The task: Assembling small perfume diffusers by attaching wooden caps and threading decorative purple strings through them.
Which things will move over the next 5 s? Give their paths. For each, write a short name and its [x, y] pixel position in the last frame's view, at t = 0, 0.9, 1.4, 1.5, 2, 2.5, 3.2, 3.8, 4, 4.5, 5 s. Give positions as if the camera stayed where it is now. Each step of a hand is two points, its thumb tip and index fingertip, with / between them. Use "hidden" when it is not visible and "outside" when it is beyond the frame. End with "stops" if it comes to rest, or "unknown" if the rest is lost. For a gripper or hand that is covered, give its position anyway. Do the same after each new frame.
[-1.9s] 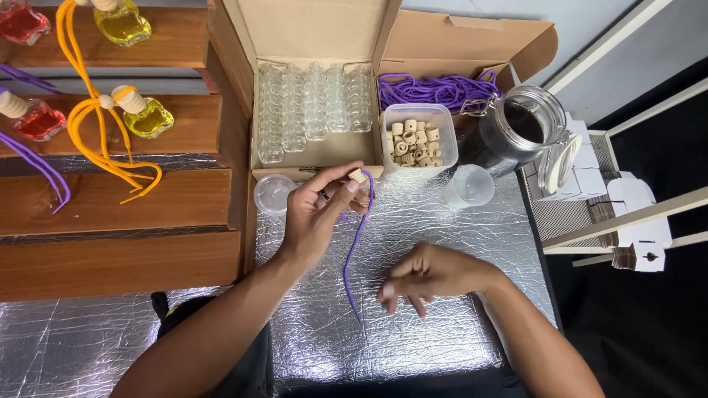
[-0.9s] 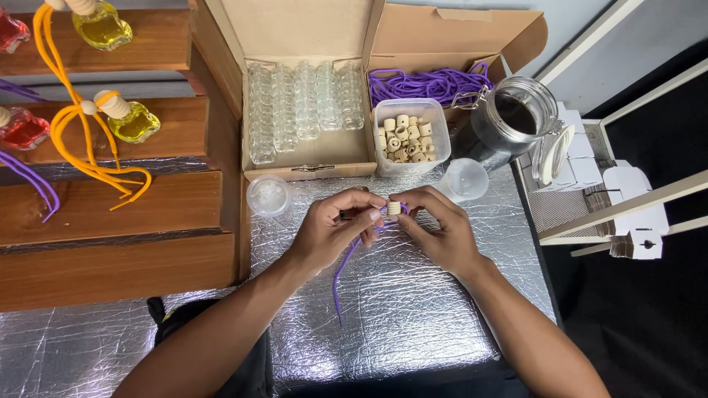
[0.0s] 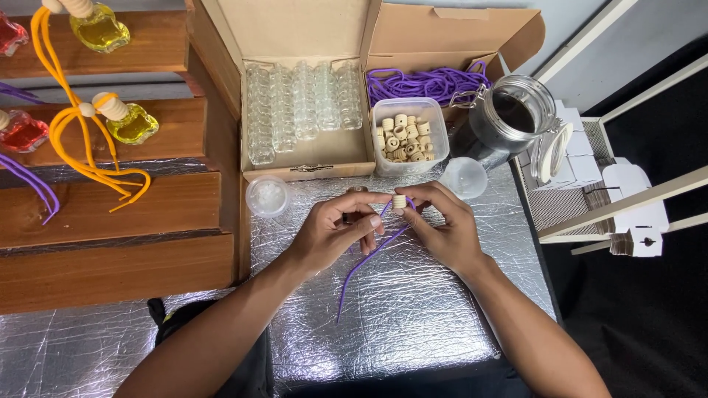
small wooden cap: [399, 201] [405, 197] [408, 195] [408, 194] [409, 194] [395, 215] [395, 231] [390, 230] [384, 223] [357, 188] [356, 185]
purple string: [382, 245] [392, 239] [393, 240] [393, 240] [393, 240] [386, 251] [394, 264] [401, 256] [401, 256] [372, 252] [366, 256]
left hand: [376, 222]/[387, 201] [380, 238]/[392, 195] [380, 245]/[394, 194] [379, 244]/[393, 194] [381, 251]/[396, 195] [372, 221]/[379, 195] [388, 242]/[392, 226] [393, 241]/[398, 226] [388, 232]/[394, 218] [358, 189]/[366, 174] [355, 189]/[363, 177]
right hand: [401, 207]/[398, 188] [407, 203]/[405, 182] [408, 202]/[408, 181] [408, 201]/[408, 181] [408, 200]/[408, 180] [394, 218]/[393, 201] [411, 211]/[380, 201] [397, 222]/[388, 248] [394, 225]/[389, 246] [375, 278]/[365, 294] [369, 298]/[370, 309]

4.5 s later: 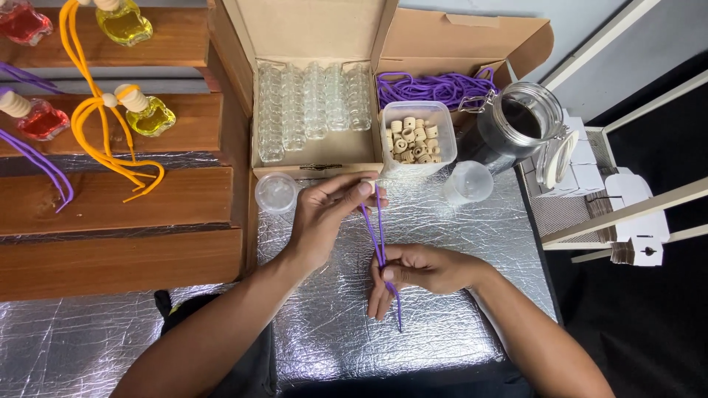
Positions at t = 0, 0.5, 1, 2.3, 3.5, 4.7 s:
small wooden cap: [368, 186] [367, 183] [377, 183] [382, 190] [405, 207] [408, 205]
purple string: [381, 249] [375, 252] [378, 252] [387, 242] [400, 249] [404, 247]
left hand: [370, 187]/[377, 172] [366, 187]/[374, 175] [379, 189]/[384, 177] [389, 190]/[393, 182] [388, 216]/[396, 200] [387, 222]/[400, 200]
right hand: [383, 275]/[373, 290] [377, 294]/[378, 305] [379, 306]/[367, 321] [399, 232]/[378, 236] [405, 213]/[403, 194] [408, 210]/[407, 195]

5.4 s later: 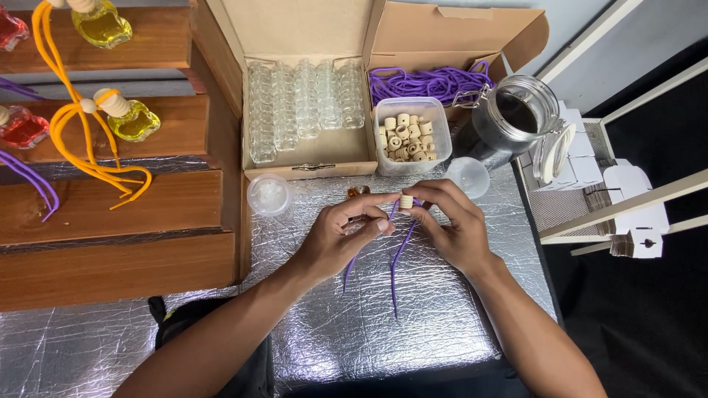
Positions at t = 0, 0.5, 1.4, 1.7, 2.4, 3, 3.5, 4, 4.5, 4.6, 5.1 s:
small wooden cap: [406, 202] [408, 201] [387, 216] [388, 220] [394, 229] [386, 218] [379, 207] [363, 177] stops
purple string: [400, 243] [403, 243] [401, 250] [401, 245] [404, 265] [405, 263] [387, 256] [369, 239] stops
left hand: [384, 226]/[395, 195] [384, 229]/[394, 194] [389, 228]/[386, 195] [396, 229]/[402, 208] [398, 238]/[404, 216] [385, 221]/[396, 206] [383, 209]/[383, 196] [368, 178]/[368, 162] stops
right hand: [407, 205]/[406, 190] [409, 205]/[406, 188] [387, 228]/[391, 201] [433, 204]/[394, 188] [404, 220]/[373, 220] [394, 225]/[382, 253] [377, 236]/[368, 259] [369, 272]/[360, 290] [370, 291]/[358, 306] stops

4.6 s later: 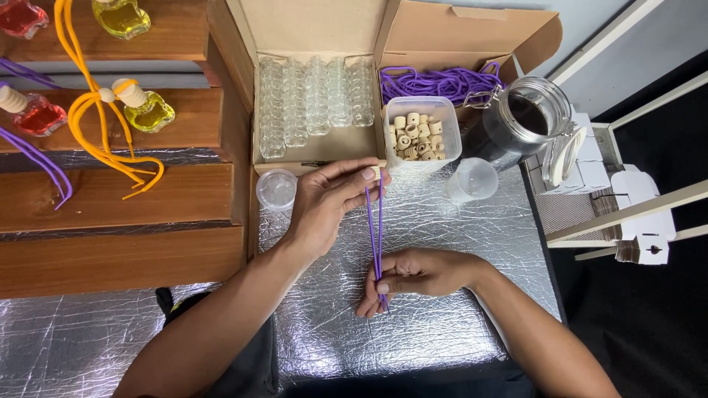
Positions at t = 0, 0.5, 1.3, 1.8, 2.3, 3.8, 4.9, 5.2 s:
small wooden cap: [374, 172] [374, 172] [370, 169] [371, 170] [387, 187] [404, 200] stops
purple string: [376, 237] [377, 237] [374, 237] [374, 237] [381, 240] [392, 244] stops
left hand: [377, 171]/[378, 156] [377, 172]/[378, 154] [371, 168]/[372, 153] [371, 168]/[373, 152] [386, 189]/[392, 173] [389, 209]/[396, 196] stops
right hand: [378, 289]/[366, 304] [378, 290]/[364, 304] [377, 290]/[364, 306] [377, 290]/[365, 305] [391, 229]/[372, 219] [403, 209]/[401, 192] stops

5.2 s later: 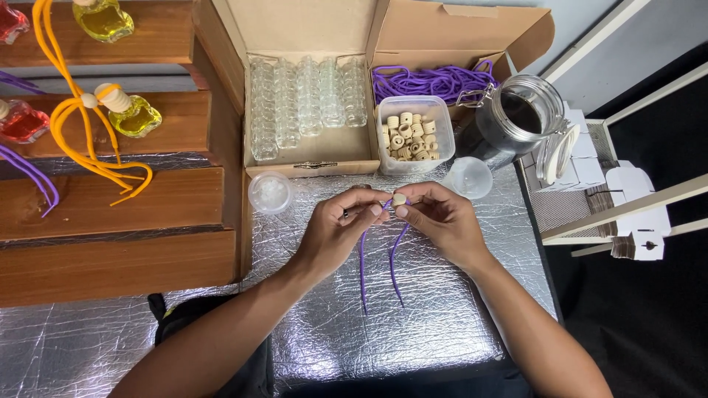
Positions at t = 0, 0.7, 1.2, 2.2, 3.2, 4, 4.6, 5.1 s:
small wooden cap: [398, 200] [391, 210] [393, 215] [382, 207] [363, 172] [360, 168] [361, 170] [367, 174]
purple string: [391, 245] [396, 253] [401, 255] [393, 253] [371, 236] stops
left hand: [379, 212]/[389, 196] [388, 211]/[400, 193] [393, 220]/[404, 203] [386, 209]/[385, 202] [367, 167]/[366, 158] [360, 171]/[361, 157] [362, 173]/[361, 159] [366, 178]/[367, 166]
right hand: [397, 210]/[395, 192] [406, 216]/[393, 191] [407, 214]/[381, 209] [382, 241]/[374, 254] [378, 299]/[364, 303] [383, 315]/[376, 321] [384, 323]/[378, 327] [386, 319]/[374, 322]

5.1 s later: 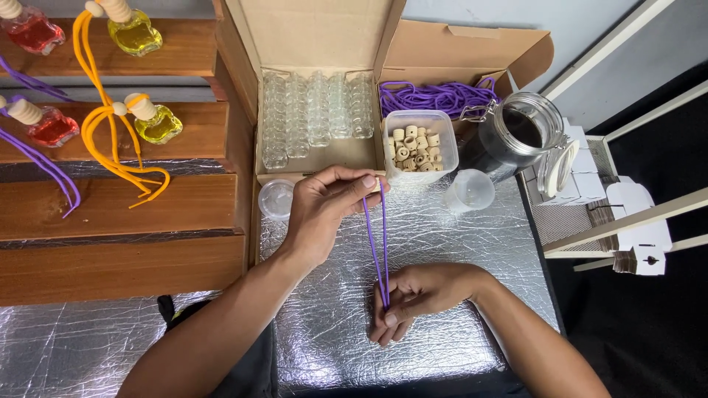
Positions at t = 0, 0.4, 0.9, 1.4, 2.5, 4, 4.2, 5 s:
small wooden cap: [374, 184] [406, 226] [399, 238] [399, 224] [396, 217] [396, 217] [396, 217] hidden
purple string: [379, 245] [398, 258] [409, 278] [410, 267] [396, 267] [386, 240] stops
left hand: [373, 187]/[374, 176] [406, 225]/[408, 210] [396, 245]/[401, 230] [395, 283]/[399, 282] [394, 259]/[402, 264] [382, 222]/[384, 219] [385, 226]/[388, 222] [390, 233]/[392, 224]
right hand: [390, 325]/[378, 328] [409, 267]/[382, 238] [404, 246]/[397, 237] [403, 229]/[398, 217] [406, 297]/[405, 295] [398, 244]/[397, 243] [398, 246]/[398, 244] [399, 232]/[395, 228]

